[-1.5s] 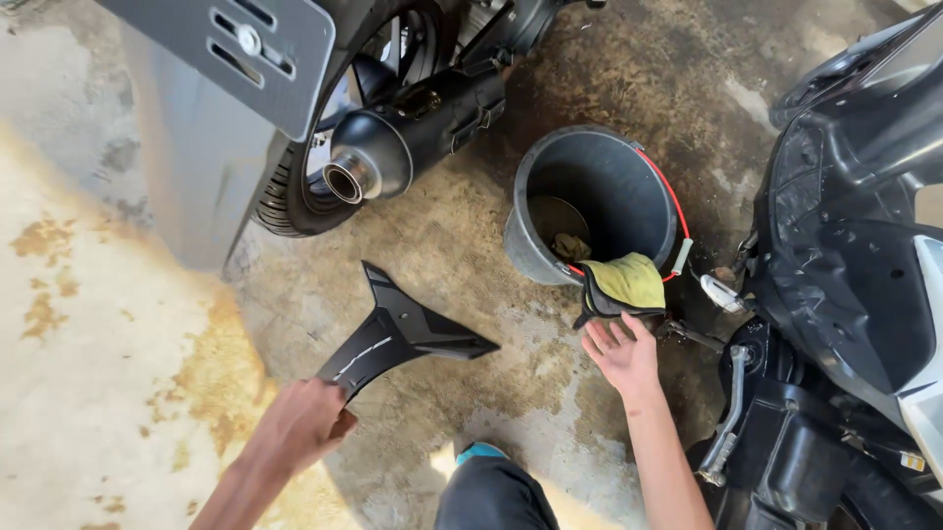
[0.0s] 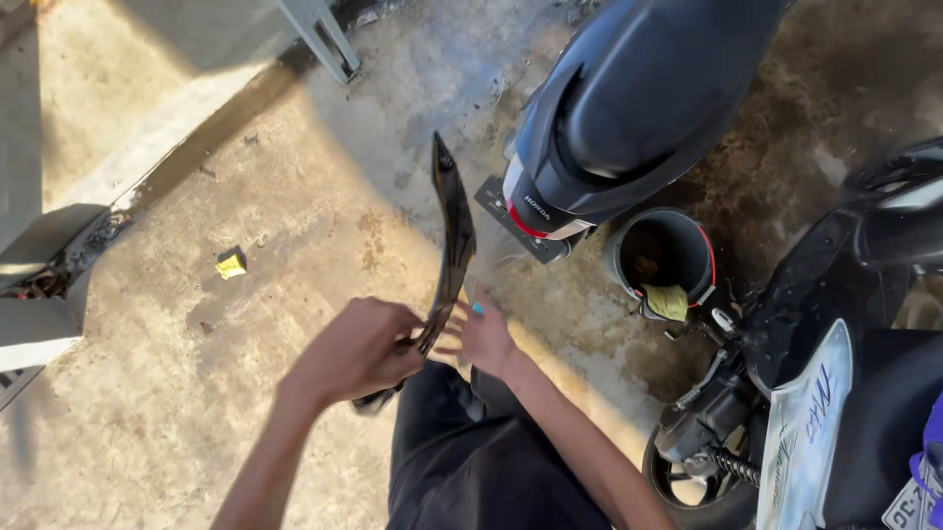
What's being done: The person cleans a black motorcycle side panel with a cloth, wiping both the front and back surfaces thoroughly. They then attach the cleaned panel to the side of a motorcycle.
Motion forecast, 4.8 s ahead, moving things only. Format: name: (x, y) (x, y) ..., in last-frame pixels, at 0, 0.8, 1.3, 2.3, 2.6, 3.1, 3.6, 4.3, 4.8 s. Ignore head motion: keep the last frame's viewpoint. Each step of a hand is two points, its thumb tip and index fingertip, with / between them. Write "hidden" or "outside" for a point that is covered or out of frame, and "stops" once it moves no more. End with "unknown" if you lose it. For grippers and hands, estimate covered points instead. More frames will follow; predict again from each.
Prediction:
black BEAT scooter floor panel: (455, 258) (483, 42) outside outside outside outside (691, 13) (690, 32) (677, 39)
left hand: (423, 357)/(392, 356) (422, 7)/(414, 14) outside outside outside outside outside (712, 4)/outside outside
right hand: (480, 283)/(447, 300) (505, 14)/(459, 14) outside outside outside outside (703, 7)/(710, 24) (697, 26)/(704, 47) outside/(666, 3)

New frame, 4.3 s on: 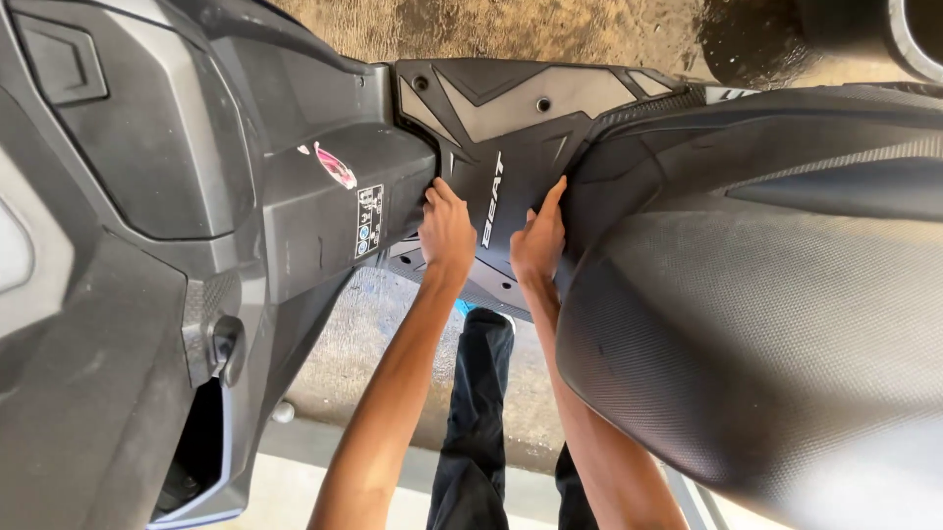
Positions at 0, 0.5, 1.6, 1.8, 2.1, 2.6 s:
left hand: (463, 208)/(436, 184) (441, 296)/(421, 273) (449, 299)/(412, 259) (445, 293)/(411, 258) (477, 216)/(479, 183) (462, 148)/(434, 93)
right hand: (532, 219)/(562, 182) (519, 318)/(521, 285) (505, 333)/(504, 291) (490, 334)/(503, 289) (499, 238)/(518, 193) (502, 183)/(535, 133)

